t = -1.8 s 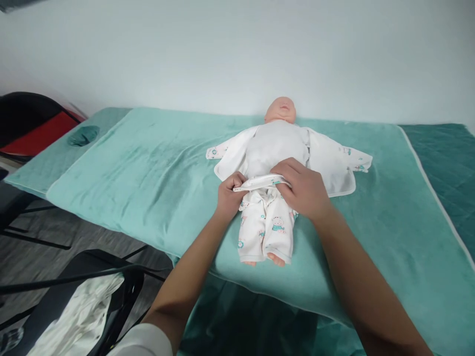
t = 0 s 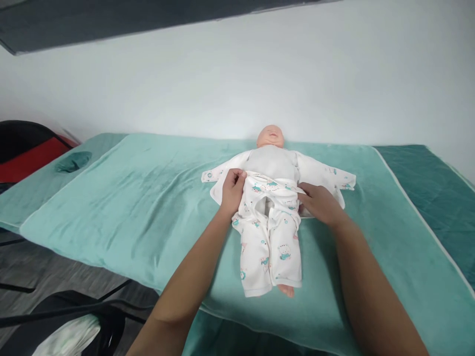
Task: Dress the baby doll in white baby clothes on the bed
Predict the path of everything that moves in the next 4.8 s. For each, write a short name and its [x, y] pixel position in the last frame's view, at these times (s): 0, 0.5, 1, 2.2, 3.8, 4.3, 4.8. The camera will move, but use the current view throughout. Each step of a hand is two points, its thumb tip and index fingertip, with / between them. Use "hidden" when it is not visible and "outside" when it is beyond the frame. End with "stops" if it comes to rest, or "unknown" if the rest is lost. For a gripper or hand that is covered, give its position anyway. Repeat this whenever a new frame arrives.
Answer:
left hand: [245, 173]/[244, 176] [245, 170]/[244, 177] [251, 180]/[245, 180] [250, 171]/[243, 180] [250, 172]/[241, 179] [250, 172]/[244, 181] [250, 168]/[255, 171]
right hand: [297, 194]/[299, 200] [294, 180]/[294, 186] [293, 179]/[292, 174] [290, 169]/[294, 180] [282, 185]/[288, 178] [287, 187]/[280, 187] [282, 192]/[277, 188]

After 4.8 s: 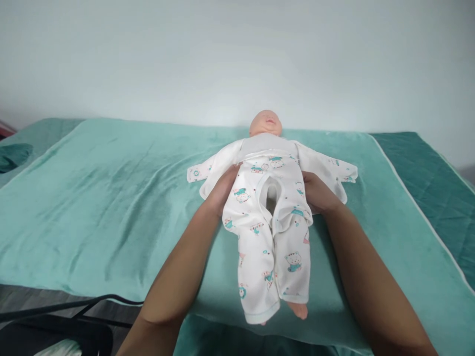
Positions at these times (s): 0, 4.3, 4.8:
white patterned baby pants: [270, 229] [276, 220] [272, 219]
right hand: [284, 190]/[278, 184] [290, 175]/[286, 180] [287, 174]/[292, 170]

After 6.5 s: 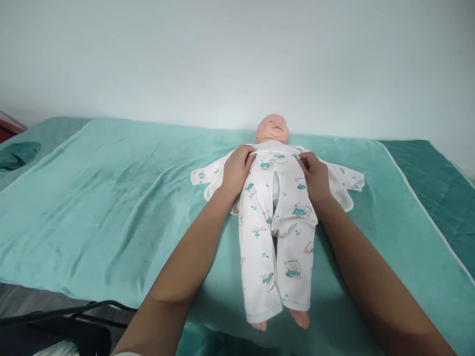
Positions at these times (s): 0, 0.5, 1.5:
white patterned baby pants: [276, 225] [276, 217] [275, 214]
left hand: [256, 153]/[256, 156] [254, 143]/[251, 149] [248, 169]/[253, 155]
right hand: [296, 158]/[296, 164] [294, 152]/[293, 158] [299, 174]/[294, 163]

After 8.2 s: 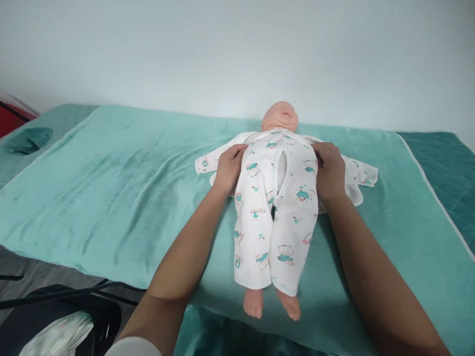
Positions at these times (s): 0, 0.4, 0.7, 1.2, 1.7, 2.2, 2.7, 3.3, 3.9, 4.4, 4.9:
white patterned baby pants: [276, 206] [277, 204] [277, 205] [274, 206] [275, 206] [274, 207] [274, 205] [275, 199] [277, 206] [278, 224] [278, 215]
baby doll: [279, 162] [278, 161] [278, 162] [276, 161] [277, 161] [276, 160] [276, 163] [279, 170] [279, 181] stops
left hand: [248, 150]/[253, 151] [250, 154]/[253, 153] [249, 145]/[252, 151] [258, 138]/[252, 149] [253, 134]/[249, 139] [269, 128]/[261, 135] [256, 138]/[266, 135] [237, 194]/[244, 184] [249, 240]/[242, 245] [219, 223]/[217, 237] [236, 195]/[238, 204]
right hand: [309, 158]/[302, 154] [306, 156]/[305, 150] [301, 141]/[298, 144] [293, 141]/[300, 148] [299, 135]/[304, 143] [292, 137]/[299, 144] [300, 143]/[292, 142] [313, 189]/[311, 171] [268, 275]/[266, 264] [248, 309]/[254, 314] [302, 290]/[295, 271]

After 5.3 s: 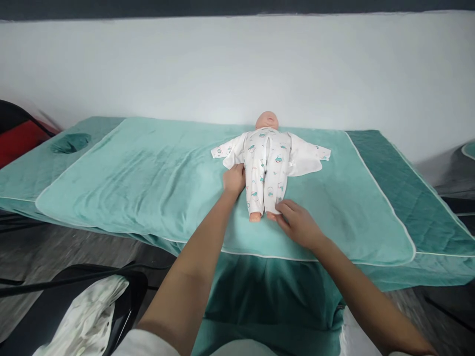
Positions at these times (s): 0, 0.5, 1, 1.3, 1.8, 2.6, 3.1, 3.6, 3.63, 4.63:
left hand: [243, 169]/[245, 169] [240, 165]/[242, 166] [240, 165]/[242, 167] [240, 165]/[242, 167] [240, 165]/[241, 167] [241, 166]/[243, 167] [250, 175]/[256, 170] [255, 176]/[258, 169] [255, 176]/[258, 170] [245, 183]/[248, 185]
right hand: [277, 212]/[276, 215] [276, 212]/[277, 210] [262, 210]/[258, 209] [264, 213]/[263, 216] [251, 213]/[249, 218] [290, 186]/[287, 188] [283, 175]/[281, 173] [278, 176]/[275, 173] [277, 178]/[274, 174] [282, 186]/[276, 187]

